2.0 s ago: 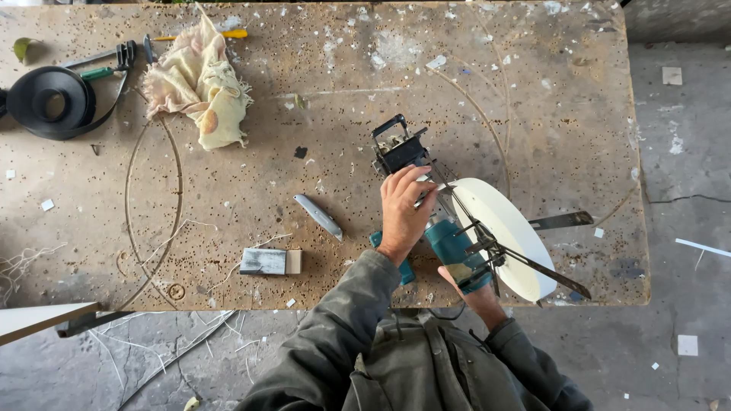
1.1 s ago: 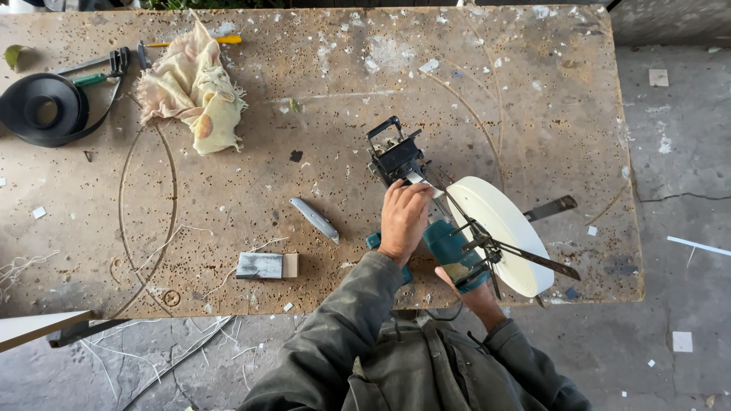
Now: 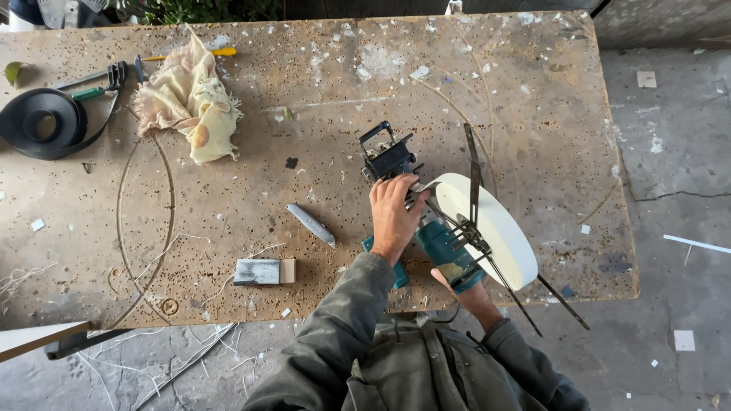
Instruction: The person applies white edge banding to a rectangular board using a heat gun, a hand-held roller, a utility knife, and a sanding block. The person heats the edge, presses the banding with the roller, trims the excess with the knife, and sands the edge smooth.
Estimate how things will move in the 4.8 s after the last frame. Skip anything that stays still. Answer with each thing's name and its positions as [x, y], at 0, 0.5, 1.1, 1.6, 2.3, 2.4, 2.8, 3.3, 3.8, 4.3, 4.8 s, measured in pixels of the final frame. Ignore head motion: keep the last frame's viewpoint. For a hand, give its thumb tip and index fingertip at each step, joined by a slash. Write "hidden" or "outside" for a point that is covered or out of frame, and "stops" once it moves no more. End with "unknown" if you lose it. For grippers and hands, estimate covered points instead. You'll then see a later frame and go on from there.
teal heat gun with edge banding applicator and white tape roll: [436, 234] [437, 235] [445, 237] [446, 235] [441, 233] [442, 233] [440, 232] [442, 233] [444, 244] [388, 357] outside
left hand: [425, 194]/[416, 179] [422, 193]/[422, 186] [447, 201]/[440, 193] [430, 196]/[428, 191] [415, 192]/[400, 188] [449, 200]/[429, 193] [379, 187]/[378, 174] [420, 162]/[406, 145] [401, 172]/[385, 161] [268, 331]/[257, 320] outside
right hand: [433, 276]/[436, 266] [434, 274]/[437, 267] [436, 271]/[440, 262] [438, 272]/[442, 264] [439, 270]/[442, 261] [439, 270]/[442, 261] [439, 273]/[443, 268] [438, 269]/[442, 261] [451, 296]/[458, 282] unknown

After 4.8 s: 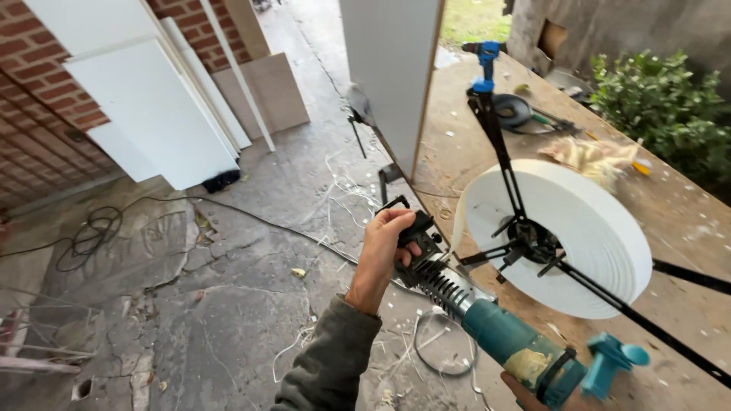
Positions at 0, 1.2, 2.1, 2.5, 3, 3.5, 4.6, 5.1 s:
teal heat gun with edge banding applicator and white tape roll: [489, 320] outside outside outside outside outside outside outside
left hand: [410, 215]/[412, 214] outside outside outside outside outside outside outside
right hand: [501, 371]/[524, 350] [393, 3]/[397, 4] outside outside outside outside outside outside

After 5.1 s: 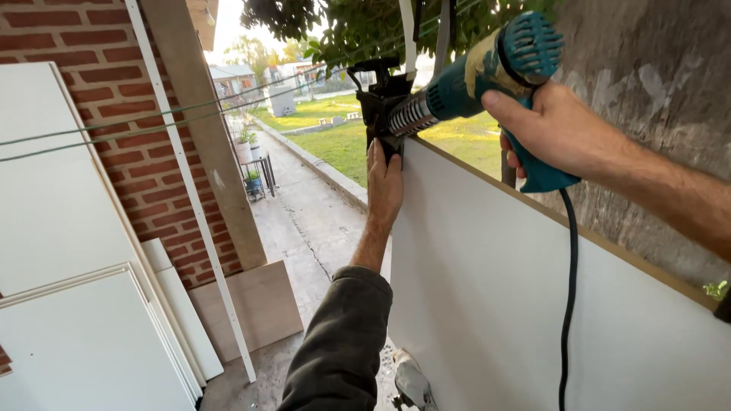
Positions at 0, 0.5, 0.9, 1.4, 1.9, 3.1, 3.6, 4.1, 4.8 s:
teal heat gun with edge banding applicator and white tape roll: [457, 91] [459, 85] [464, 83] [470, 86] [471, 91] [484, 97] [488, 100] [496, 104] [519, 106]
left hand: [394, 154]/[374, 136] [396, 158]/[376, 143] [401, 162]/[382, 146] [406, 165]/[386, 147] [405, 163]/[383, 144] [364, 101]/[399, 111] [364, 104]/[399, 114] [365, 105]/[396, 110] [388, 122]/[389, 119]
right hand: [489, 101]/[508, 144] [493, 96]/[506, 125] [499, 88]/[519, 124] [510, 98]/[529, 131] [507, 106]/[528, 141] [519, 119]/[547, 166] [534, 125]/[556, 168] [538, 133]/[571, 186] [553, 143]/[582, 194]

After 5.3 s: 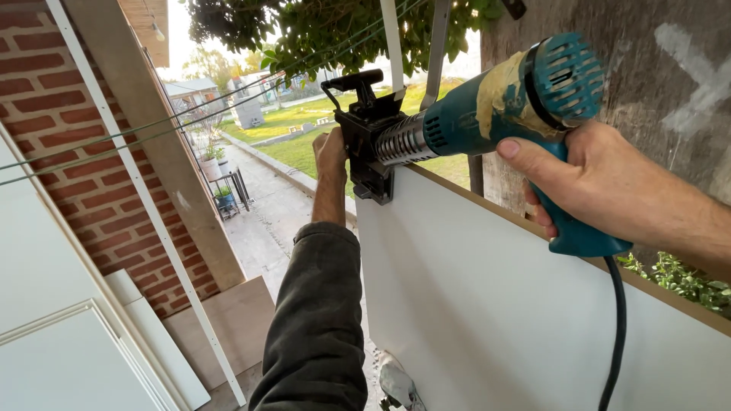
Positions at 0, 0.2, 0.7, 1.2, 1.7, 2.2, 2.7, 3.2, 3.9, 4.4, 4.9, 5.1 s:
teal heat gun with edge banding applicator and white tape roll: [459, 121] [465, 120] [476, 125] [488, 128] [495, 130] [505, 135] [514, 137] [517, 134] [529, 142] [544, 145] [554, 138] [550, 139]
left hand: [343, 127]/[347, 137] [350, 126]/[357, 136] [357, 129]/[359, 140] [355, 131]/[357, 142] [365, 133]/[360, 143] [355, 133]/[357, 144] [357, 133]/[352, 139] [380, 135]/[370, 139] [359, 134]/[356, 145] [352, 132]/[352, 146] [341, 94]/[332, 91] [400, 49]/[395, 51]
right hand: [499, 153]/[537, 199] [507, 155]/[545, 197] [523, 156]/[552, 196] [541, 167]/[578, 212] [548, 168]/[584, 210] [564, 175]/[597, 215] [569, 176]/[604, 218] [575, 169]/[593, 189] [586, 178]/[606, 196] [614, 188]/[625, 199] [628, 186]/[640, 214] [621, 173]/[619, 193]

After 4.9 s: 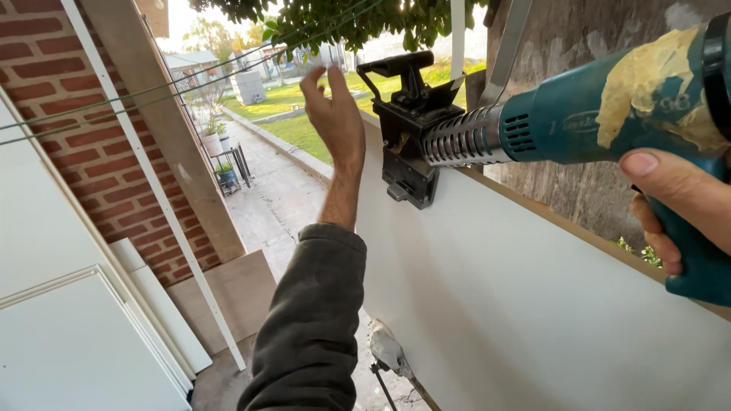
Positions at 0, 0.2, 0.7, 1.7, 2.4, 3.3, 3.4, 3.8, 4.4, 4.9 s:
teal heat gun with edge banding applicator and white tape roll: [554, 119] [550, 120] [530, 118] [540, 122] [535, 134] [509, 134] [505, 135] [505, 142] [502, 146] [486, 145]
left hand: [337, 68]/[328, 65] [399, 20]/[394, 22] [429, 59]/[398, 60] [429, 88]/[405, 73] [423, 89]/[402, 76] [415, 102]/[392, 88] [414, 100]/[392, 87] [415, 97]/[388, 80] [411, 104]/[386, 85] [409, 98]/[390, 87]
right hand: [626, 170]/[636, 199] [620, 156]/[616, 177] [672, 170]/[613, 214] [693, 176]/[625, 199] [699, 190]/[636, 204] [673, 194]/[600, 192] [671, 196]/[596, 192] [668, 200]/[595, 198] [657, 211]/[590, 215] [638, 203]/[571, 182]

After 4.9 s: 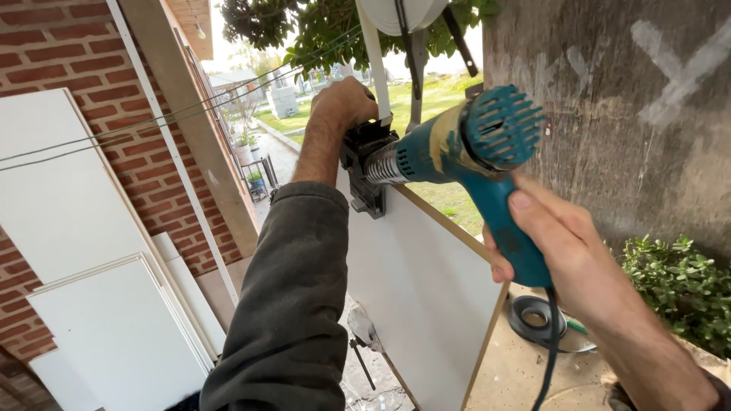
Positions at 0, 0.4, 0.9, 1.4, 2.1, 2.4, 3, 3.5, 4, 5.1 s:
teal heat gun with edge banding applicator and white tape roll: [434, 153] [413, 149] [409, 151] [416, 161] [416, 168] [417, 170] [431, 175] [435, 183] [446, 193] [447, 203]
left hand: [382, 114]/[369, 104] [383, 96]/[366, 103] [382, 98]/[363, 104] [391, 118]/[365, 108] [382, 125]/[365, 118] [379, 125]/[368, 120] [386, 129]/[374, 117] [387, 125]/[376, 115] [393, 136]/[383, 124] [397, 143]/[385, 130]
right hand: [516, 197]/[481, 182] [490, 190]/[463, 167] [487, 194]/[463, 165] [501, 210]/[470, 180] [504, 220]/[479, 186] [509, 225]/[476, 206] [538, 232]/[507, 190] [551, 249]/[507, 213] [564, 265]/[520, 221] [573, 283]/[527, 232]

